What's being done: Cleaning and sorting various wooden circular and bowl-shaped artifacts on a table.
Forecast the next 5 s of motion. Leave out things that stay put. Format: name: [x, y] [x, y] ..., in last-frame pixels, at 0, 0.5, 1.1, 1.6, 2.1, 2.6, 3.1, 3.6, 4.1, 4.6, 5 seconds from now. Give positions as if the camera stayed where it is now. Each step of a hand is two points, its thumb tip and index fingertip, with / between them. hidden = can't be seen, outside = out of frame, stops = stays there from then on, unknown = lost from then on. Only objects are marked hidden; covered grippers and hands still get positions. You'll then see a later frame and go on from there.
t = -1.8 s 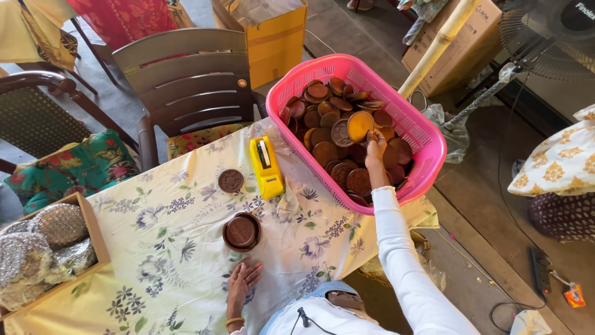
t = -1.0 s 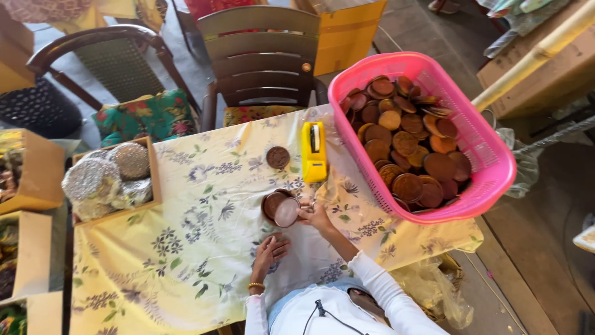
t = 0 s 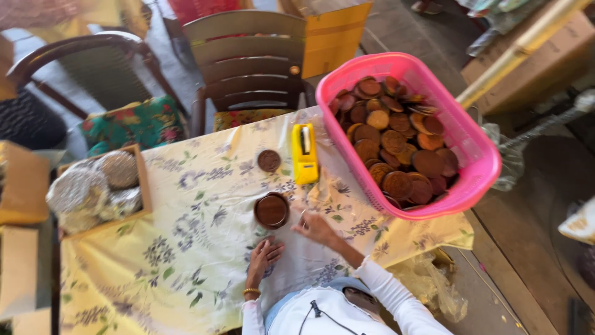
plain brown wooden coaster: [271, 209] [271, 209] [271, 209] [271, 209] [271, 209] hidden hidden hidden [266, 208] [305, 196] [312, 197]
plain dark wooden coaster: [428, 163] [428, 163] [415, 145] [412, 133] [294, 192] [269, 204] [262, 207] [263, 210] [266, 209] [303, 196] [307, 201]
right hand: [292, 229]/[294, 206] [428, 158]/[453, 162] [411, 150]/[430, 132] [415, 141]/[414, 133] [311, 199]/[299, 192] [287, 219]/[279, 206] [278, 222]/[251, 191] [280, 222]/[252, 190] [270, 225]/[259, 186] [290, 203]/[312, 177] [286, 214]/[286, 179]

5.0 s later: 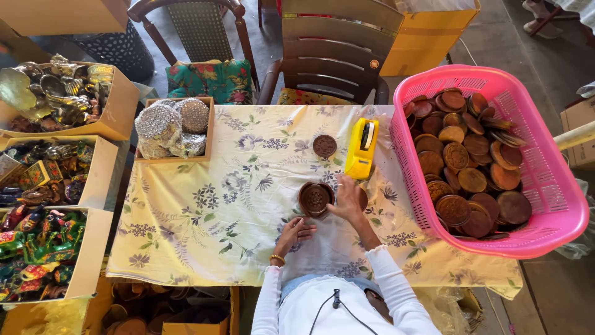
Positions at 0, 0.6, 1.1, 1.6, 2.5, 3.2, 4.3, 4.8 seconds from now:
plain dark wooden coaster: [357, 197] [357, 197] [357, 197] [357, 197] [357, 197] [357, 197] [358, 197] [340, 205]
carved wooden coaster: [316, 198] [309, 199] [332, 192] [333, 171] stops
small white wiping cloth: [374, 190] [374, 190] [374, 190] [374, 190] [336, 196] [325, 199] [343, 191] [325, 189]
left hand: [302, 218]/[309, 217] [317, 223]/[324, 223] [295, 212]/[301, 204] [299, 214]/[304, 207] [315, 193]/[329, 192] [307, 194]/[300, 195] [325, 212]/[324, 205] [328, 207]/[312, 185]
right hand: [327, 206]/[338, 173] [309, 216]/[309, 179] [324, 207]/[342, 174] [349, 201]/[360, 187] [349, 187]/[346, 182] [343, 201]/[350, 199] [349, 205]/[353, 193] [341, 208]/[340, 200]

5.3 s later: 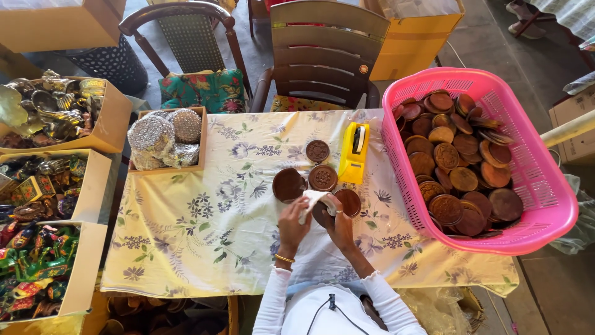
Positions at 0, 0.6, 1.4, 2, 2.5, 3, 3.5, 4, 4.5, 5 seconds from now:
plain dark wooden coaster: [324, 214] [321, 212] [297, 201] [301, 211] [301, 212] [297, 213] [294, 214] [290, 214] [287, 210] [293, 203]
small white wiping cloth: [314, 199] [325, 197] [297, 206] [301, 195] [309, 192] [306, 190] [297, 192] [300, 187] [298, 203] hidden
left hand: [307, 211]/[305, 206] [314, 207]/[309, 194] [270, 195]/[300, 195] [278, 198]/[310, 193] [279, 202]/[310, 200] [273, 205]/[307, 203] [269, 208]/[301, 201] [270, 205]/[299, 201] [264, 207]/[288, 195] [282, 211]/[294, 202]
right hand: [324, 210]/[331, 194] [330, 205]/[330, 202] [296, 217]/[295, 198] [300, 203]/[302, 183] [302, 203]/[302, 185] [297, 202]/[298, 183] [290, 204]/[290, 185] [290, 202]/[290, 183] [290, 221]/[288, 197] [299, 224]/[293, 202]

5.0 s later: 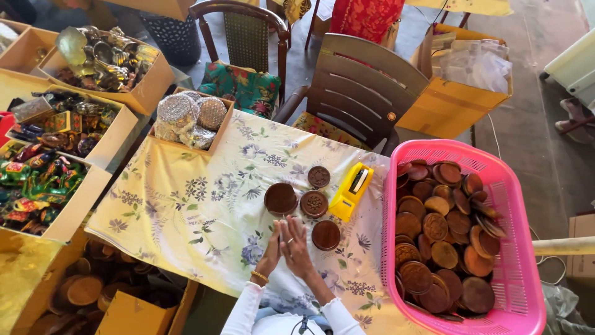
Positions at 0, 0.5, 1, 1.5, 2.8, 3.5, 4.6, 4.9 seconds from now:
plain dark wooden coaster: [285, 220] [292, 216] [283, 213] [284, 216] [282, 220] [285, 221] [295, 229] [292, 227]
small white wiping cloth: hidden hidden hidden [276, 217] [291, 213] [301, 224] [305, 227] [299, 223]
left hand: [272, 223]/[287, 220] [279, 217]/[291, 214] [255, 206]/[278, 206] [257, 209]/[280, 213] [264, 208]/[291, 218] [275, 210]/[283, 209] [282, 215]/[287, 225] [287, 233]/[290, 230]
right hand: [282, 241]/[284, 220] [278, 238]/[280, 218] [263, 230]/[266, 211] [264, 233]/[266, 214] [276, 228]/[280, 209] [299, 221]/[298, 217] [302, 221]/[308, 213] [284, 232]/[278, 220]

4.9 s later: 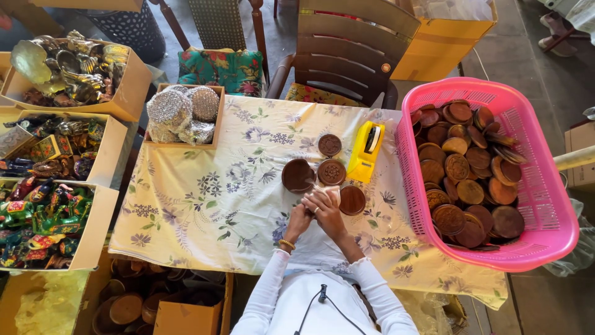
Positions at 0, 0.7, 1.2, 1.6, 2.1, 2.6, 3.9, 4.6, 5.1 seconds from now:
plain dark wooden coaster: [314, 203] [313, 195] [307, 201] [309, 196] [307, 202] [305, 189] [305, 189] [308, 187] [307, 196]
small white wiping cloth: [325, 195] [329, 196] [315, 188] [325, 191] [324, 190] [312, 194] [306, 194] [314, 191] [321, 195]
left hand: [312, 209]/[313, 205] [310, 200]/[311, 196] [313, 210]/[309, 196] [315, 206]/[312, 194] [292, 196]/[309, 192] [285, 193]/[308, 185] [280, 191]/[298, 186] [290, 191]/[306, 184] [290, 191]/[297, 186]
right hand: [313, 208]/[304, 198] [327, 193]/[324, 191] [314, 195]/[312, 181] [321, 188]/[321, 179] [305, 201]/[306, 182] [302, 209]/[303, 189] [296, 212]/[295, 192] [301, 207]/[302, 188] [297, 207]/[294, 190]

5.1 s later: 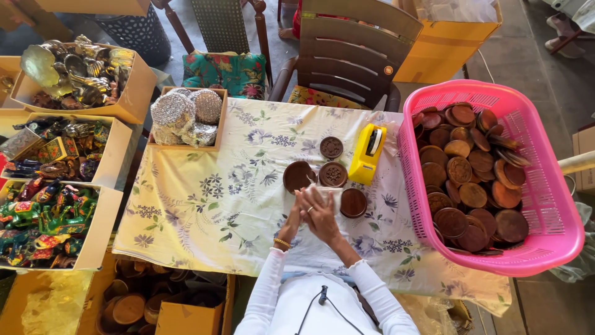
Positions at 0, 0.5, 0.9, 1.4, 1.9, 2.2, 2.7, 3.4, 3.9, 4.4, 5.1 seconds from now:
plain dark wooden coaster: [312, 198] [312, 208] [311, 203] [311, 196] [309, 198] [309, 199] [306, 198] [311, 194] [307, 177] [310, 186] [316, 190]
small white wiping cloth: [325, 197] [334, 192] [329, 195] [332, 195] [318, 192] [315, 196] [312, 194] [321, 188] [318, 180] [315, 177] [311, 184]
left hand: [295, 192]/[302, 188] [301, 193]/[314, 193] [295, 192]/[317, 194] [291, 192]/[314, 187] [283, 193]/[312, 189] [301, 193]/[302, 190] [291, 193]/[308, 188] [291, 191]/[318, 191] [282, 180]/[308, 171] [287, 175]/[316, 172] [282, 181]/[305, 178]
right hand: [301, 209]/[299, 192] [314, 197]/[312, 179] [302, 209]/[302, 190] [306, 206]/[317, 182] [296, 218]/[307, 188] [318, 207]/[310, 190] [306, 210]/[306, 190] [307, 202]/[305, 184] [308, 198]/[307, 181] [316, 185]/[317, 167] [298, 206]/[295, 188]

